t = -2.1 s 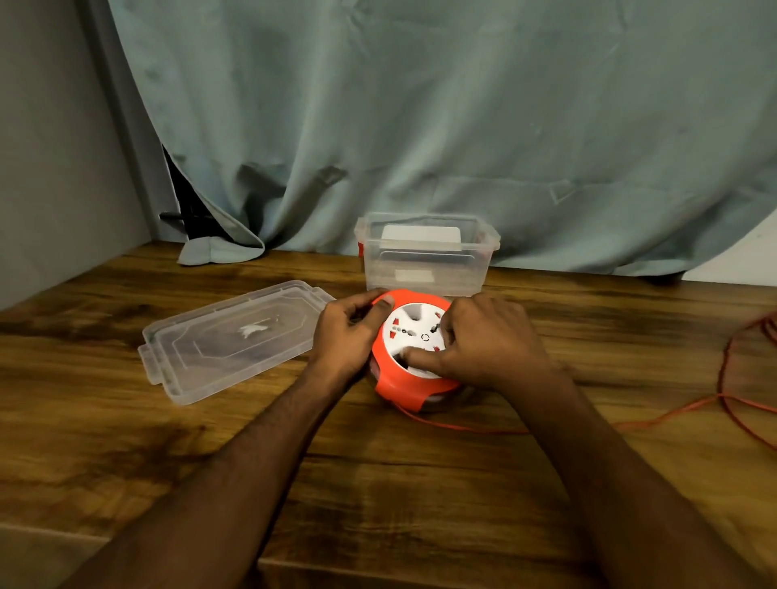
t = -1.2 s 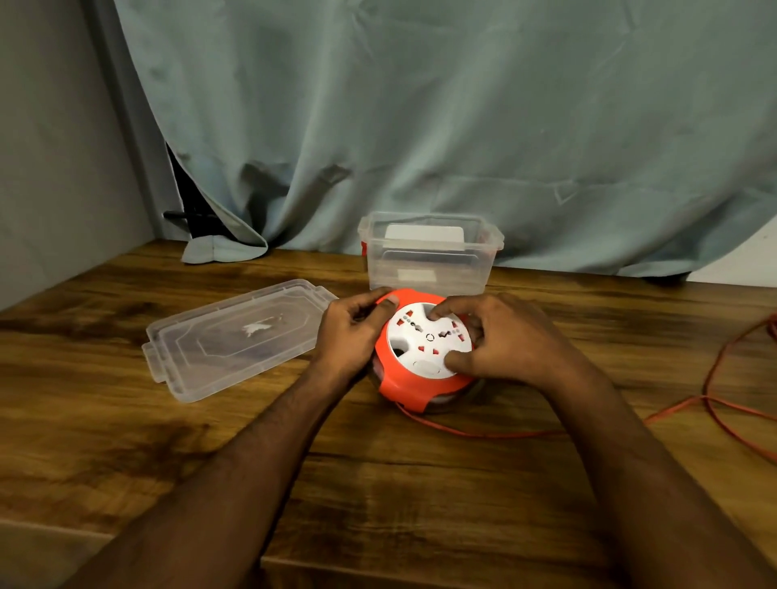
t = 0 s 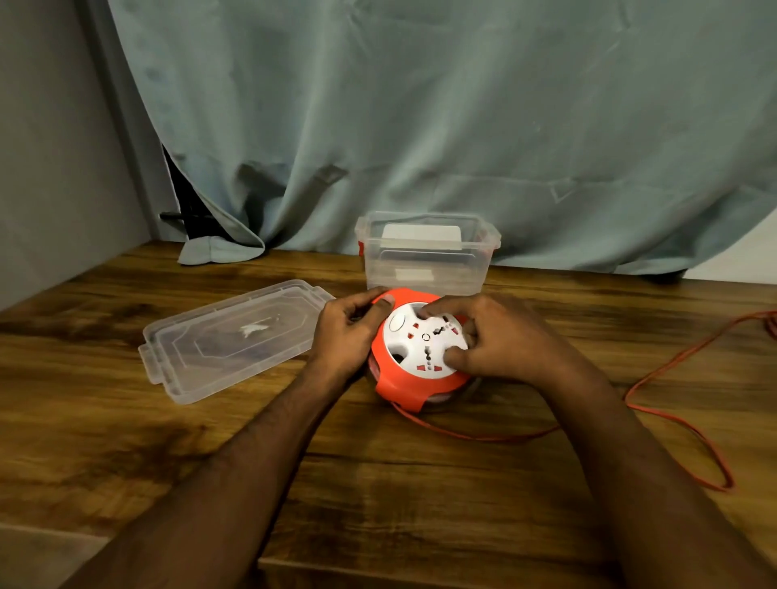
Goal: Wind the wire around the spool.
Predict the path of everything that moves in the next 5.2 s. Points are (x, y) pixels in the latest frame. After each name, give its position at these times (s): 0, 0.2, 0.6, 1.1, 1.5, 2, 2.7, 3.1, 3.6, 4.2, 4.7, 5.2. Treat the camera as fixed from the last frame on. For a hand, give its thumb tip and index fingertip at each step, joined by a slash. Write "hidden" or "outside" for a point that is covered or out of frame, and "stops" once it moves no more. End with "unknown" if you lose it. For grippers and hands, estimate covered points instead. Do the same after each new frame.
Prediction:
orange and white extension cord reel: (421, 346) (423, 347) (431, 353) (422, 348) (415, 336) (418, 341) (417, 343) (416, 342) (420, 343) (414, 344) (383, 296) (374, 293)
left hand: (386, 298)/(389, 291) (388, 296)/(390, 290) (394, 303)/(400, 295) (389, 299)/(395, 295) (384, 285)/(385, 277) (381, 295)/(386, 283) (385, 291)/(388, 285) (386, 293)/(390, 286) (390, 288)/(389, 284) (388, 290)/(391, 284) (329, 276)/(329, 271) (315, 274)/(316, 269)
right hand: (444, 349)/(419, 305) (445, 355)/(419, 306) (426, 343)/(451, 329) (423, 363)/(439, 325) (390, 324)/(428, 317) (435, 349)/(420, 301) (391, 338)/(449, 336) (400, 326)/(449, 346) (425, 360)/(439, 323) (390, 328)/(430, 331) (429, 329)/(442, 338) (386, 327)/(387, 358)

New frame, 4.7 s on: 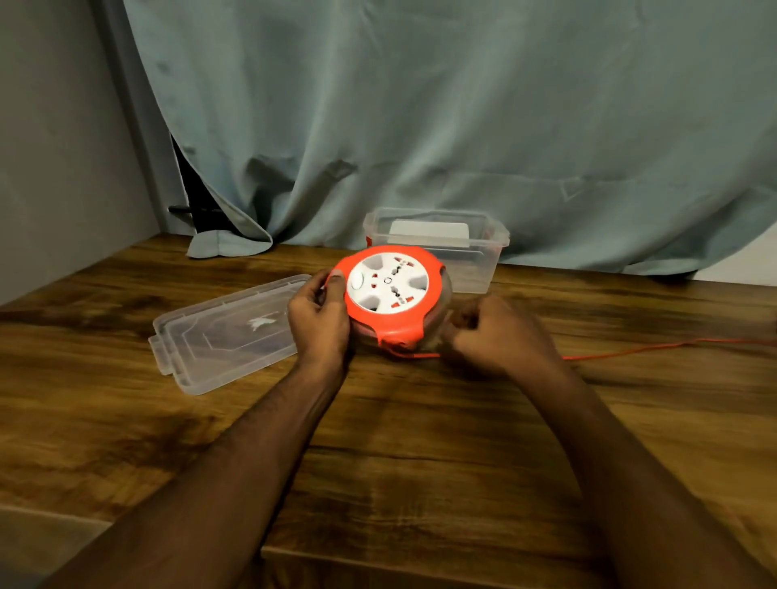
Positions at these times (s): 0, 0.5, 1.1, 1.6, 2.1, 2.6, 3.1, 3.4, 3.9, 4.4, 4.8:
orange and white extension cord reel: (391, 291) (382, 288) (382, 285) (383, 285) (386, 287) (411, 324) (419, 329) stops
left hand: (338, 271)/(338, 266) (324, 269)/(325, 264) (325, 270)/(326, 262) (331, 271)/(340, 268) (334, 270)/(337, 267) (367, 287)/(374, 283) (379, 288)/(381, 285) (393, 288)/(398, 287) (390, 285)/(391, 279) stops
right hand: (437, 325)/(449, 334) (394, 322)/(394, 353) (423, 369)/(406, 354) (411, 362)/(424, 339) (492, 332)/(508, 315) (509, 376)/(480, 333) (473, 325)/(461, 304) (439, 344)/(396, 321) (444, 344)/(439, 299) (437, 353)/(447, 307) (397, 334)/(446, 320)

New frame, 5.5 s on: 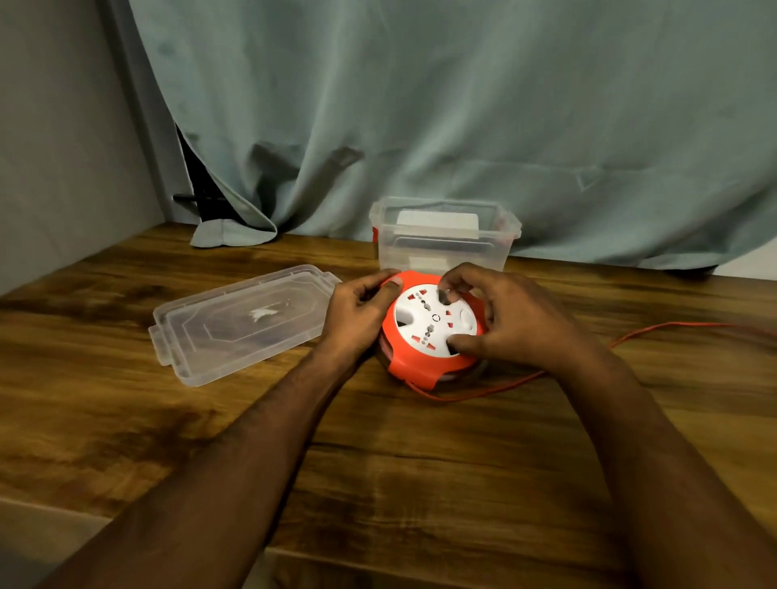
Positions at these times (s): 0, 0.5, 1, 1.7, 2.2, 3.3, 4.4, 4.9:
right hand: (448, 344)/(441, 288) (405, 329)/(460, 320) (415, 310)/(443, 324) (447, 352)/(454, 306) (407, 324)/(465, 337) (441, 348)/(439, 267) (442, 347)/(436, 258) (418, 343)/(450, 303)

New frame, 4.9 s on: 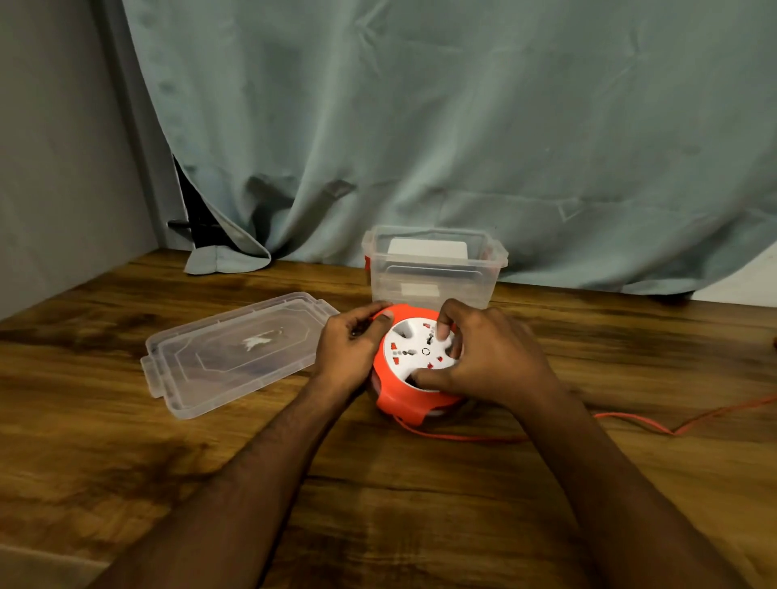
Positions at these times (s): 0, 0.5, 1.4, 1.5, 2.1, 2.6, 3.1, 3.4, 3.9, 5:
left hand: (387, 311)/(393, 298) (389, 316)/(397, 305) (400, 321)/(396, 307) (400, 322)/(396, 310) (379, 314)/(395, 309) (378, 306)/(393, 306) (375, 312)/(394, 313) (383, 312)/(401, 316) (380, 317)/(395, 312) (380, 309)/(392, 302)
right hand: (410, 374)/(441, 334) (398, 354)/(442, 363) (442, 383)/(449, 320) (440, 386)/(452, 319) (403, 373)/(454, 351) (445, 362)/(418, 326) (449, 375)/(450, 299) (449, 384)/(424, 333) (426, 391)/(455, 359) (430, 353)/(429, 328)

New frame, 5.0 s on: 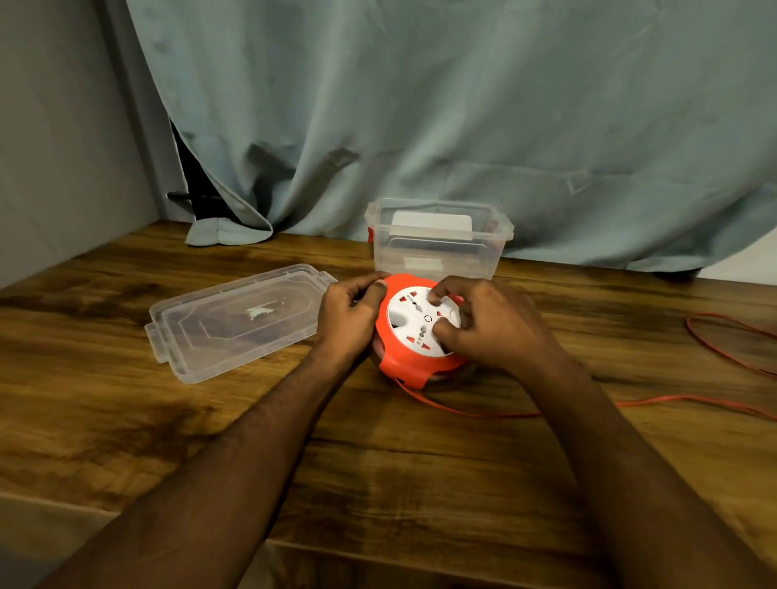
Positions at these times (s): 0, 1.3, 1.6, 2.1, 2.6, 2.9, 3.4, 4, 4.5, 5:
orange and white extension cord reel: (422, 329) (421, 328) (422, 329) (420, 329) (419, 327) (423, 328) (424, 331) (423, 332) (427, 333) (432, 345)
left hand: (383, 278)/(396, 273) (380, 279)/(393, 274) (382, 278)/(392, 274) (380, 278)/(393, 272) (380, 277)/(392, 271) (377, 282)/(391, 273) (379, 284)/(393, 277) (380, 282)/(397, 275) (381, 285)/(394, 274) (393, 292)/(408, 288)
right hand: (433, 322)/(432, 298) (428, 315)/(440, 310) (439, 335)/(430, 291) (416, 339)/(454, 321) (419, 307)/(449, 323) (442, 320)/(424, 287) (436, 344)/(435, 294) (406, 342)/(459, 327) (455, 330)/(434, 295) (457, 351)/(426, 310)

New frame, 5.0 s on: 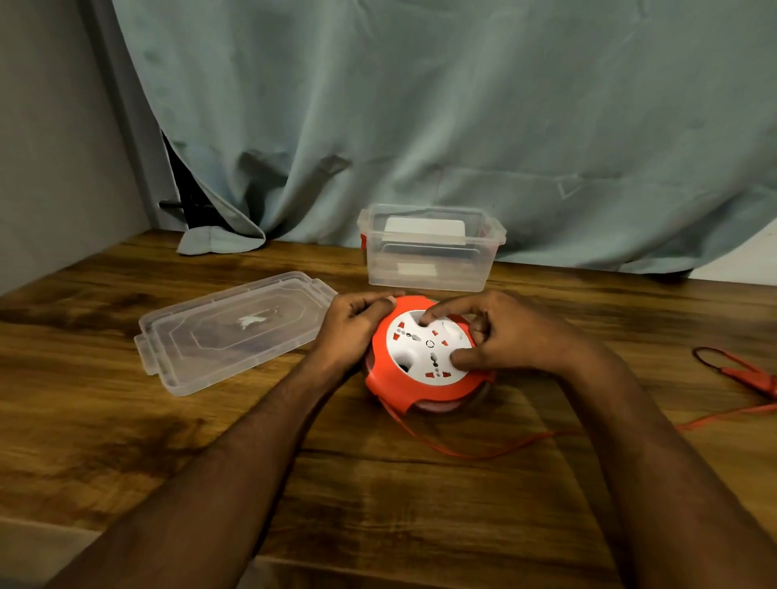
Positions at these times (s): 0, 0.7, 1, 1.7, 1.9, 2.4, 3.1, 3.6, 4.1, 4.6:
left hand: (387, 299)/(401, 294) (381, 296)/(400, 293) (381, 296)/(399, 288) (387, 305)/(401, 297) (384, 301)/(399, 292) (391, 302)/(404, 292) (381, 294)/(394, 283) (376, 291)/(391, 282) (387, 299)/(404, 289) (389, 301)/(405, 292)
right hand: (451, 357)/(420, 316) (403, 361)/(467, 344) (460, 340)/(436, 322) (432, 357)/(409, 319) (428, 348)/(402, 312) (454, 351)/(414, 314) (421, 366)/(449, 338) (400, 345)/(460, 347) (455, 356)/(431, 306) (441, 372)/(425, 320)

